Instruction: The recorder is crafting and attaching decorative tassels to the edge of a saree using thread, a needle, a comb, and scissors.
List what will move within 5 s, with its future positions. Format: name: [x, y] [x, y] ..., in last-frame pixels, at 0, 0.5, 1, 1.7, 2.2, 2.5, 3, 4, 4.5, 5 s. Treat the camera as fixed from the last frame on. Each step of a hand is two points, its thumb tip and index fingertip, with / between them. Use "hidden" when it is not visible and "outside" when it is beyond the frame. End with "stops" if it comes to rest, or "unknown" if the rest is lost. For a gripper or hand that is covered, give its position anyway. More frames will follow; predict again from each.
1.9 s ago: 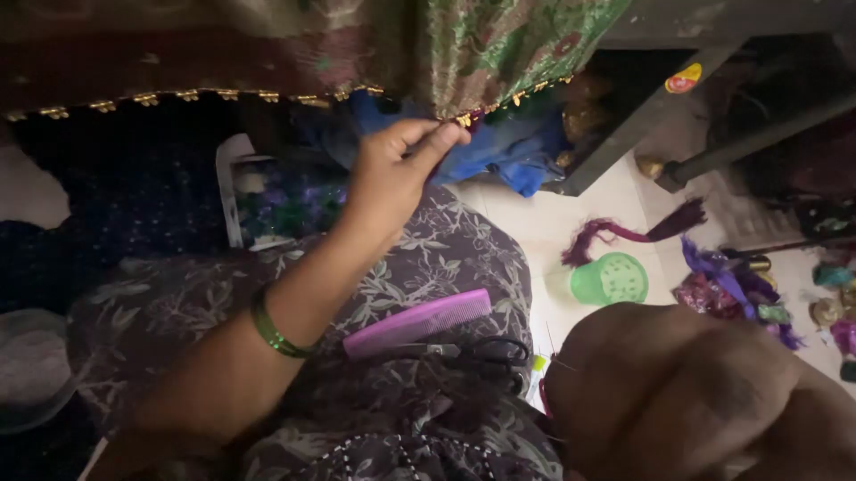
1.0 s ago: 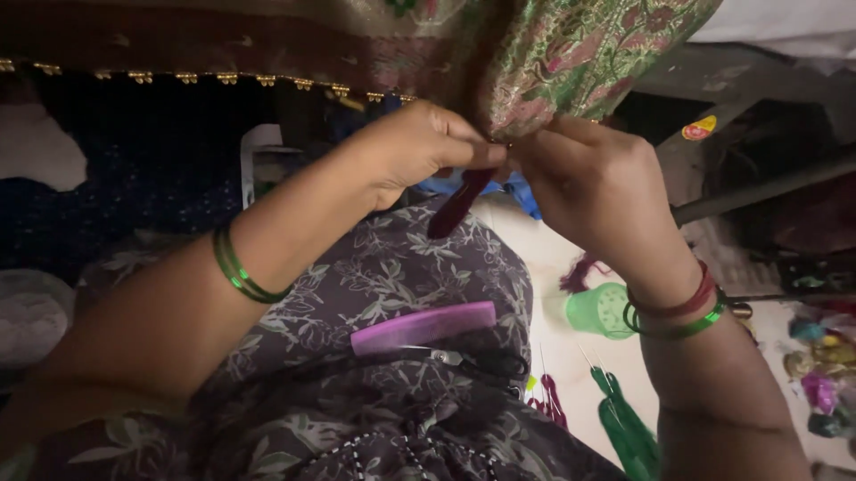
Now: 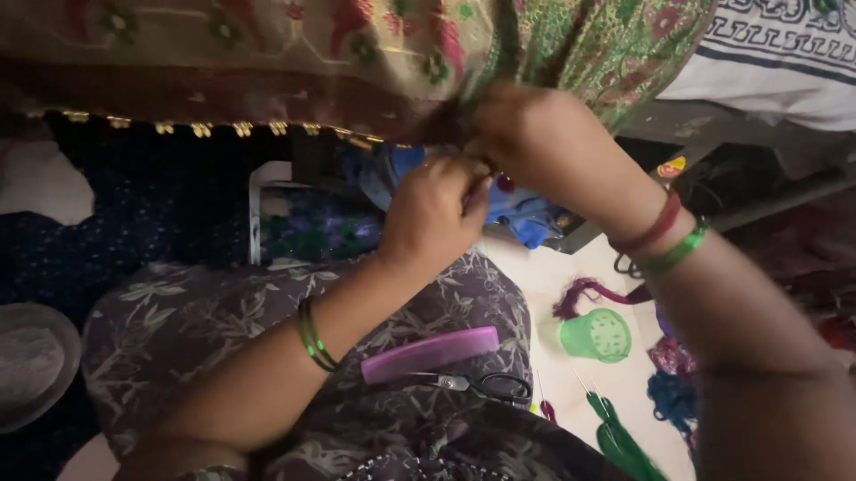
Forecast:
maroon tassel thread bundle: [471, 191] [447, 228] [459, 196] [440, 234] [454, 233] [461, 233] [477, 203] [500, 185] [472, 233] [482, 201]
left hand: [488, 185]/[483, 175] [483, 192]/[486, 182] [484, 192]/[480, 184] [482, 193]/[486, 189] [476, 184]/[478, 174] [495, 193]/[495, 188] [474, 178]/[464, 174] [495, 201]/[495, 193] [480, 195]/[475, 189] [477, 191]/[477, 189]
right hand: [496, 154]/[493, 148] [528, 219]/[518, 208] [490, 166]/[483, 140] [517, 202]/[519, 192] [488, 152]/[491, 148] [526, 163]/[525, 154] [508, 182]/[502, 184] [518, 206]/[520, 200] [500, 198]/[504, 170] [512, 195]/[513, 190]

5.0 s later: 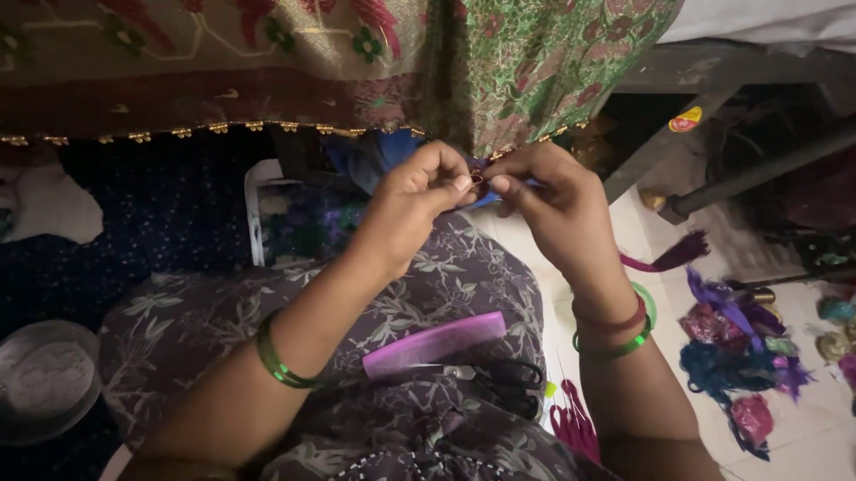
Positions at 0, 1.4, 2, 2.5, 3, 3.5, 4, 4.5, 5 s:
green and maroon embroidered saree: [408, 64] [414, 62] [409, 62] [413, 61] [418, 54] [379, 73] stops
maroon tassel thread bundle: [471, 191] [466, 186] [464, 207] [462, 225] [466, 213] [470, 200] [470, 200] [461, 158] [454, 161]
black-handled scissors: [475, 373] [475, 373] [475, 373] [475, 373] [475, 373] [475, 373] [475, 373] [497, 418] [538, 325]
thin gold thread: [477, 178] [478, 173] hidden hidden hidden hidden [470, 168] [461, 159] [452, 151]
left hand: [464, 181]/[463, 178] [462, 169]/[454, 168] [484, 177]/[486, 167] [463, 175]/[464, 176] [496, 188]/[491, 177] [449, 150]/[442, 155] [457, 190]/[451, 188] [447, 150]/[444, 152] [433, 158]/[430, 163]
right hand: [498, 183]/[499, 176] [502, 180]/[490, 166] [503, 200]/[502, 191] [492, 174]/[472, 152] [506, 195]/[509, 173] [516, 170]/[528, 173] [496, 383]/[485, 365] [530, 452]/[531, 407] [562, 364]/[575, 352]

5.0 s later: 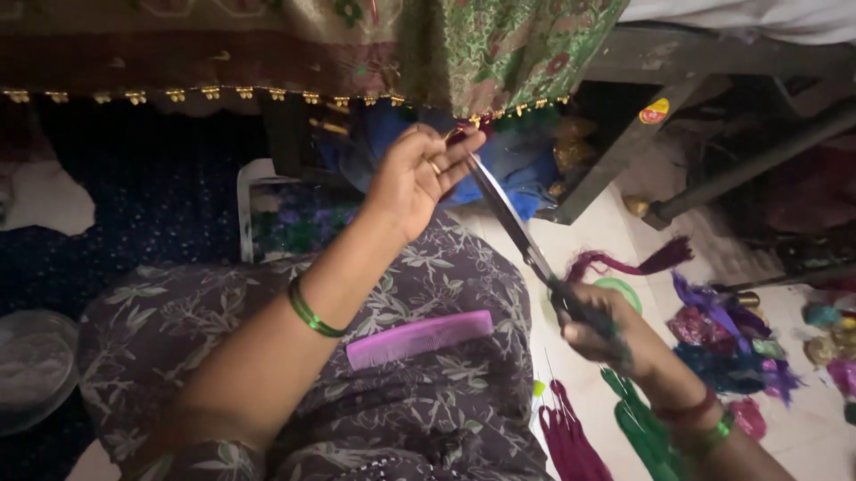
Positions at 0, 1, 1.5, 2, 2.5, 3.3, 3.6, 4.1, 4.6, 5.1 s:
green and maroon embroidered saree: [374, 48] [374, 48] [374, 48] [374, 48] [374, 48] [423, 53] [405, 54] [406, 49] [402, 51] [392, 51]
maroon tassel thread bundle: [457, 139] [454, 168] [447, 160] [394, 287] [359, 224] [525, 233] [493, 222] [497, 239] [515, 189] [488, 189]
black-handled scissors: [544, 271] [588, 192] [565, 170] [465, 364] [483, 374] stops
left hand: [435, 140]/[433, 145] [463, 143]/[472, 151] [451, 145]/[461, 151] [382, 281]/[396, 290] [323, 231]/[332, 218] [456, 142]/[461, 156] [443, 145]/[458, 147] [435, 144]/[449, 134] [466, 180]/[467, 174] [459, 184]/[459, 173]
right hand: [558, 339]/[570, 328] [600, 253]/[621, 220] [588, 225]/[596, 194] [505, 374]/[494, 369] [409, 226]/[397, 217] [511, 216]/[519, 200] [514, 219]/[522, 213] [510, 223]/[513, 224] [485, 193]/[479, 186] [505, 185]/[504, 179]

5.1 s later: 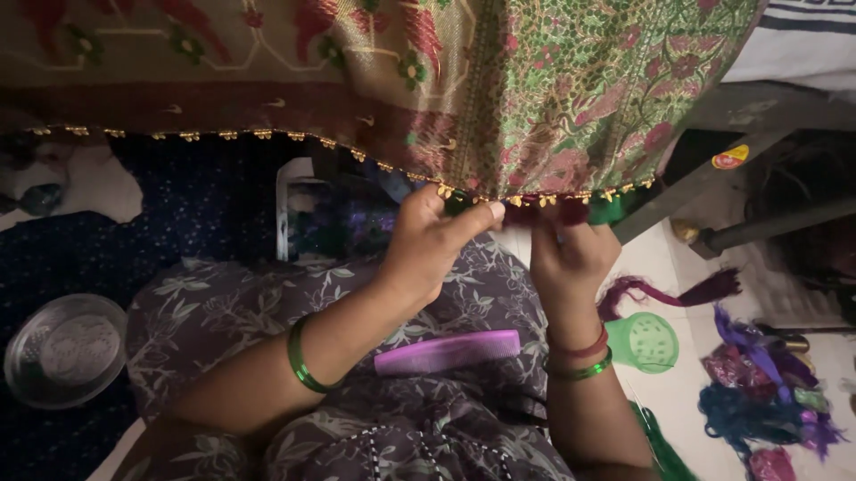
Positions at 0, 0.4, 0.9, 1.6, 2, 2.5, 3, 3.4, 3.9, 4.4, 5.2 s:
green and maroon embroidered saree: [435, 80] [431, 81] [436, 79] [421, 78] [419, 77] [417, 85] [439, 77] [444, 74] [444, 91] [511, 186] [456, 53]
maroon tassel thread bundle: [524, 218] [524, 221] [517, 212] [506, 196] [534, 197] [477, 211] [488, 209] [493, 224] [488, 232] [485, 201] [487, 203]
pink plastic comb: [447, 351] [447, 351] [447, 351] [447, 351] [447, 351] [447, 351] [447, 351] [447, 351] [447, 351] [447, 351] [567, 247]
left hand: [494, 211]/[495, 199] [495, 213]/[490, 203] [505, 204]/[487, 196] [485, 179]/[514, 177] [491, 212]/[496, 219] [471, 215]/[490, 213] [449, 234]/[438, 220] [499, 199]/[506, 207] [474, 219]/[466, 214] [495, 170]/[500, 167] [496, 170]/[504, 186]
right hand: [544, 212]/[543, 207] [531, 215]/[536, 209] [530, 199]/[539, 184] [659, 106]/[675, 80] [702, 148]/[715, 140] [552, 237]/[514, 222] [500, 203]/[483, 217] [509, 222]/[503, 201] [504, 202]/[480, 217] [510, 237]/[491, 242] [577, 250]/[542, 224]

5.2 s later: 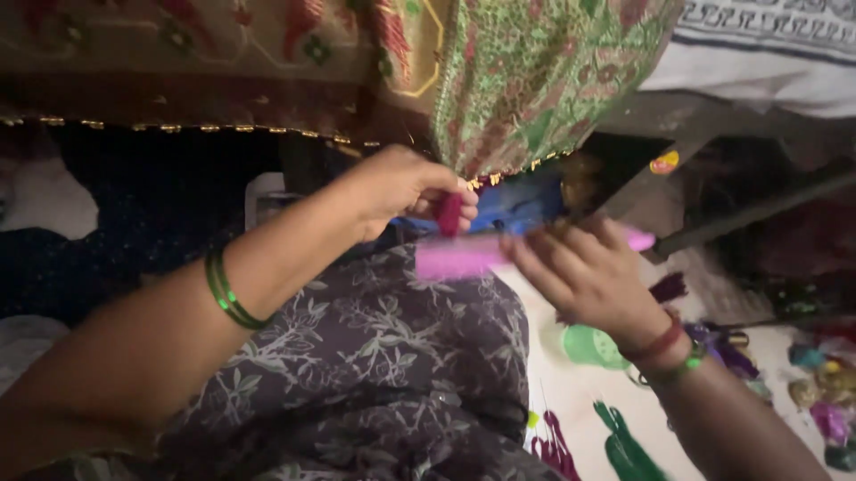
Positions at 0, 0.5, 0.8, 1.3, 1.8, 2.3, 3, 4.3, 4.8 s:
green and maroon embroidered saree: [408, 69] [404, 88] [404, 77] [403, 87] [383, 84] [392, 79] [401, 83] [399, 116] [403, 111]
maroon tassel thread bundle: [449, 214] [439, 233] [443, 215] [439, 228] [443, 236] [445, 237] [445, 246] [452, 209] [455, 215]
pink plastic comb: [528, 251] [532, 215] [525, 244] [451, 350] [407, 334] stops
left hand: [457, 182]/[465, 197] [457, 192]/[460, 208] [455, 195]/[458, 209] [453, 190]/[462, 209] [440, 252]/[449, 266] [454, 196]/[461, 210] [463, 203]/[460, 209] [449, 202]/[461, 204] [445, 199]/[461, 199]
right hand: [539, 254]/[503, 231] [527, 232]/[502, 212] [525, 246]/[496, 223] [454, 367]/[433, 340] [458, 196]/[439, 227] [457, 226]/[445, 238] [474, 211]/[447, 212] [466, 255]/[465, 256] [473, 263]/[469, 267]

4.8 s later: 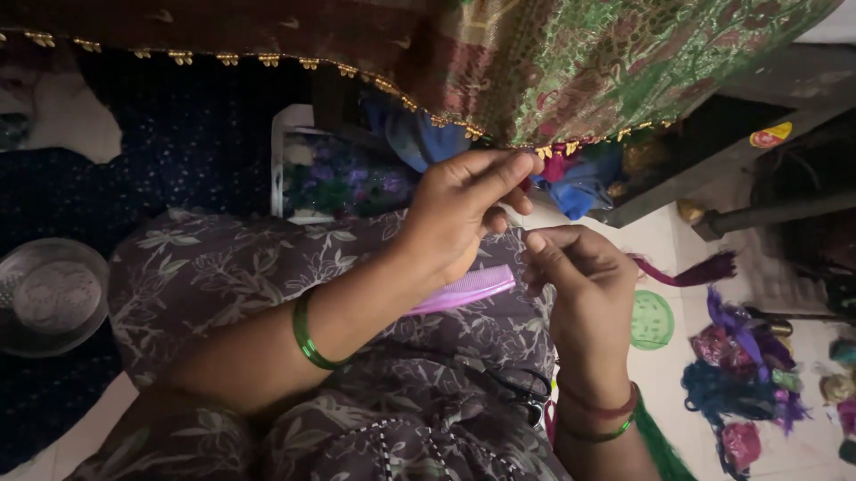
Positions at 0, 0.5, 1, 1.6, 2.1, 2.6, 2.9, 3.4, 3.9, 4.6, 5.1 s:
green and maroon embroidered saree: [488, 56] [491, 55] [488, 51] [483, 49] [487, 54] [484, 34] [472, 20] [465, 25] [471, 31] [492, 25] [481, 41]
maroon tassel thread bundle: [526, 184] [514, 183] [515, 191] [514, 185] [517, 185] [508, 214] [529, 175] [502, 179] [522, 174] [506, 204] [496, 223]
thin gold thread: [516, 224] [531, 236] [532, 208] [520, 243] hidden hidden hidden hidden hidden hidden [528, 190]
left hand: [519, 165]/[535, 167] [513, 158]/[529, 162] [519, 168]/[532, 181] [519, 158]/[534, 169] [529, 162]/[535, 174] [538, 192]/[535, 191] [520, 177]/[526, 167] [524, 172]/[519, 161] [516, 183]/[518, 173] [521, 182]/[512, 174] [507, 201]/[512, 188]
right hand: [537, 240]/[531, 243] [557, 263]/[547, 261] [569, 248]/[574, 216] [561, 295]/[576, 259] [585, 300]/[604, 257] [599, 166]/[598, 144] [517, 154]/[500, 140] [530, 136]/[518, 121] [572, 224]/[554, 208] [524, 150]/[517, 133] [574, 209]/[569, 192]

